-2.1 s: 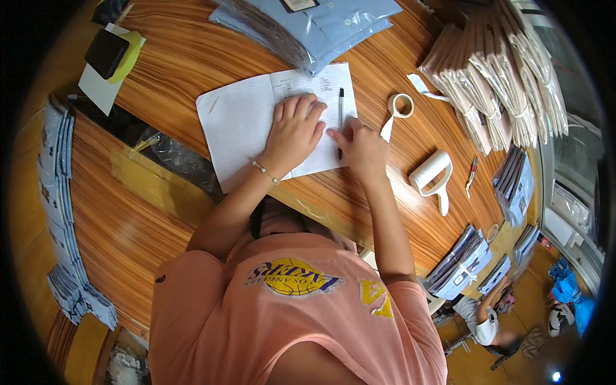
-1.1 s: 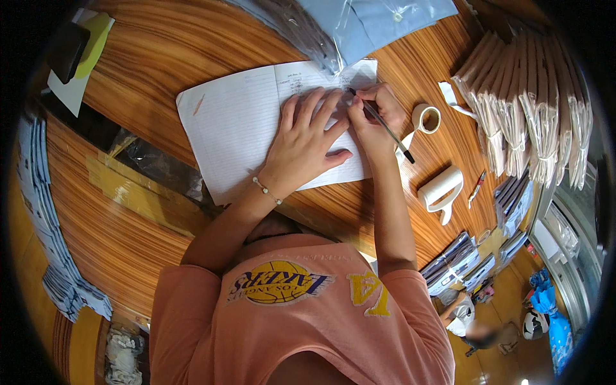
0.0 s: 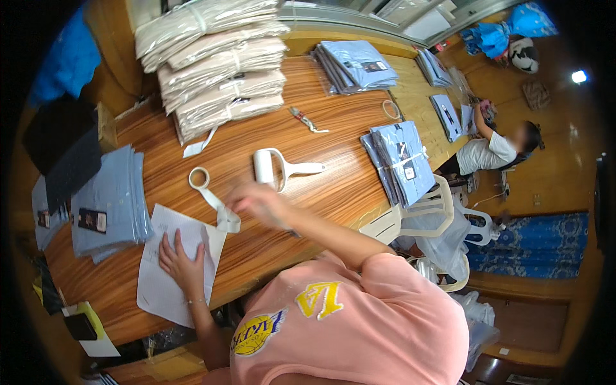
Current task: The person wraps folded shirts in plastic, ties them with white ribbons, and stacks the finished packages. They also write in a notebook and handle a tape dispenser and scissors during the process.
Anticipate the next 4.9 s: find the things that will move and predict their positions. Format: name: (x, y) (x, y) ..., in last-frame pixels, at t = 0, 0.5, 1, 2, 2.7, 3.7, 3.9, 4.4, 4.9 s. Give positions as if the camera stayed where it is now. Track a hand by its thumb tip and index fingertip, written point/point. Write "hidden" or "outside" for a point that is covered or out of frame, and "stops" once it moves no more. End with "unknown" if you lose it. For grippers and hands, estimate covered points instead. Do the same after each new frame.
black ballpoint pen: (274, 218) (383, 96) (385, 54) (379, 84) hidden (252, 137) (194, 204) (202, 209) (200, 213)
bunch of bagged light blue shirts: (358, 64) (354, 64) (353, 53) (350, 58) (352, 55) (342, 65) stops
left hand: (202, 247)/(176, 231) (198, 255)/(171, 237) (200, 250)/(180, 236) (200, 251)/(182, 239) (197, 255)/(181, 244) (223, 223)/(192, 219) (218, 228)/(195, 222) (220, 241)/(200, 233) (222, 242)/(200, 235)
right hand: (238, 205)/(237, 204) (373, 92)/(375, 75) (371, 53)/(371, 46) (368, 90)/(367, 69) (372, 77)/(368, 55) (221, 142)/(208, 144) (173, 213)/(169, 211) (184, 219)/(184, 218) (185, 225)/(184, 222)

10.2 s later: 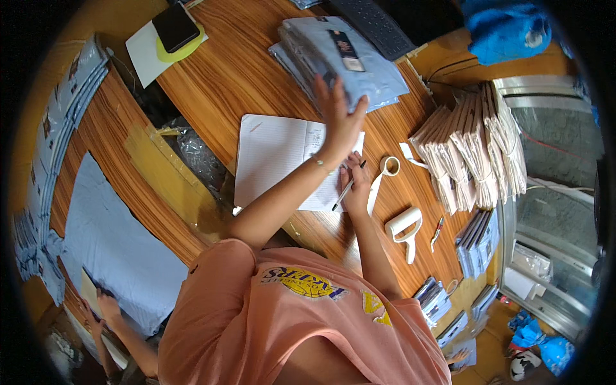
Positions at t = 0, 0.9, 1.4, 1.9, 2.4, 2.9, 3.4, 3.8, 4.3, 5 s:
black ballpoint pen: (348, 187) (353, 188) (353, 187) (352, 187) (353, 188) (353, 189) (350, 187) (386, 181) (371, 173) (369, 173)
bunch of bagged light blue shirts: (345, 60) (371, 46) (361, 41) (374, 50) (372, 56) (372, 56) (359, 80) stops
left hand: (367, 99)/(341, 78) (395, 74)/(383, 49) (421, 67)/(411, 39) (372, 49)/(351, 33) (387, 64)/(367, 41) (398, 64)/(367, 39) (341, 136)/(341, 112) (334, 185)/(346, 162) (331, 202)/(344, 180) (331, 203)/(343, 180)
right hand: (345, 170)/(347, 164) (348, 171)/(349, 166) (349, 175)/(351, 166) (349, 170)/(347, 164) (350, 173)/(348, 165) (352, 173)/(349, 164) (348, 169)/(348, 164) (385, 156)/(378, 145) (352, 157)/(355, 156) (351, 157)/(354, 156)

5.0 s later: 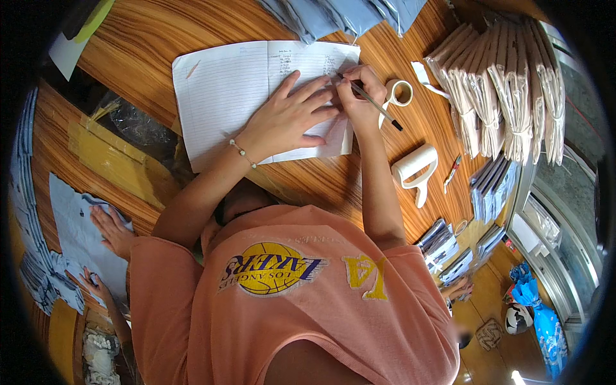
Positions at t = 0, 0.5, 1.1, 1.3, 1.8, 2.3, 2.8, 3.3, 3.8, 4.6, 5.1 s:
black ballpoint pen: (371, 101) (371, 100) (338, 133) (344, 132) (347, 138) (349, 139) (347, 135) (354, 131) (373, 97) (367, 95) (410, 103)
right hand: (343, 79)/(347, 78) (369, 71)/(365, 64) (326, 109)/(329, 91) (329, 114)/(333, 96) (332, 120)/(335, 103) (333, 122)/(337, 106) (331, 116)/(335, 100) (337, 103)/(340, 85) (348, 71)/(349, 67) (342, 72)/(345, 70) (369, 85)/(364, 84)

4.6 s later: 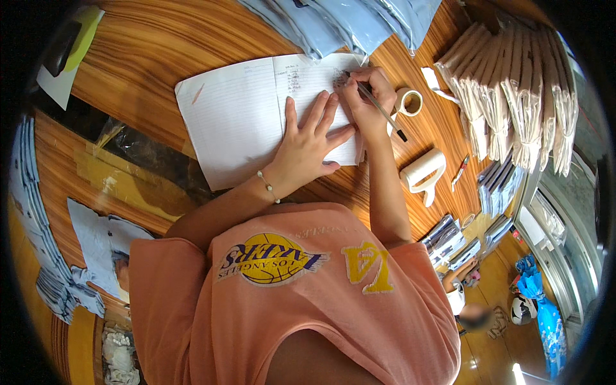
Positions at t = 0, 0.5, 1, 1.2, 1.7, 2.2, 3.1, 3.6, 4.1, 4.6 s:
black ballpoint pen: (376, 106) (420, 122) (293, 115) (298, 116) hidden hidden hidden hidden hidden hidden
lined notebook with orange cover: (272, 117) (272, 117) (278, 109) (308, 140) (274, 115) (133, 71) stops
roll of white ribbon: (410, 102) (410, 102) (410, 102) (410, 102) (410, 102) (410, 102) (410, 102) (362, 103) (414, 144) (375, 138)
white lint roller: (425, 173) (425, 173) (425, 173) (425, 173) (425, 173) (425, 173) (421, 155) (364, 95) stops
left hand: (335, 165)/(352, 131) (304, 141)/(290, 101) (193, 116)/(195, 106) (224, 133)/(254, 97) (266, 152)/(282, 120) (232, 74)/(224, 52) (255, 94)/(227, 61) (293, 161)/(276, 147) (390, 198)/(384, 163) (347, 182)/(341, 177)
right hand: (350, 82)/(353, 80) (378, 104)/(373, 103) (289, 138)/(300, 118) (303, 143)/(305, 121) (381, 184)/(386, 171) (373, 182)/(381, 171) (415, 181)/(429, 174) (406, 226)/(407, 212) (478, 260)/(482, 253) (415, 222)/(418, 209)

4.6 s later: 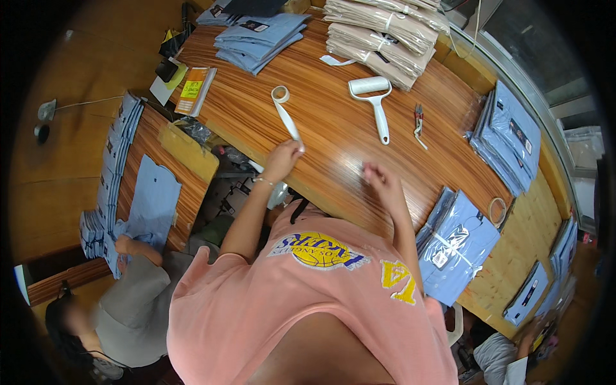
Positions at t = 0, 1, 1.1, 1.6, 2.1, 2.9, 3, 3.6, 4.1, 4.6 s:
roll of white ribbon: (280, 94) (263, 113) (260, 114) (250, 105) (250, 105) (250, 105) (250, 105) (250, 105) (252, 89) (232, 105)
bunch of bagged light blue shirts: (515, 130) (515, 130) (515, 130) (515, 130) (515, 130) (460, 108) (430, 134) (352, 170) stops
left hand: (298, 152)/(294, 149) (275, 121)/(270, 111) (270, 118)/(264, 108) (333, 133)/(337, 118) (367, 177)/(377, 165) (462, 115)/(461, 119) (443, 117)/(447, 119) (320, 145)/(322, 137) (256, 87)/(265, 84) (273, 119)/(281, 99)
right hand: (368, 174)/(371, 163) (361, 172)/(366, 154) (372, 181)/(374, 163) (378, 187)/(381, 173) (450, 185)/(449, 166) (467, 135)/(472, 127) (444, 150)/(448, 137) (412, 209)/(415, 206) (406, 219)/(409, 218) (435, 152)/(440, 150)

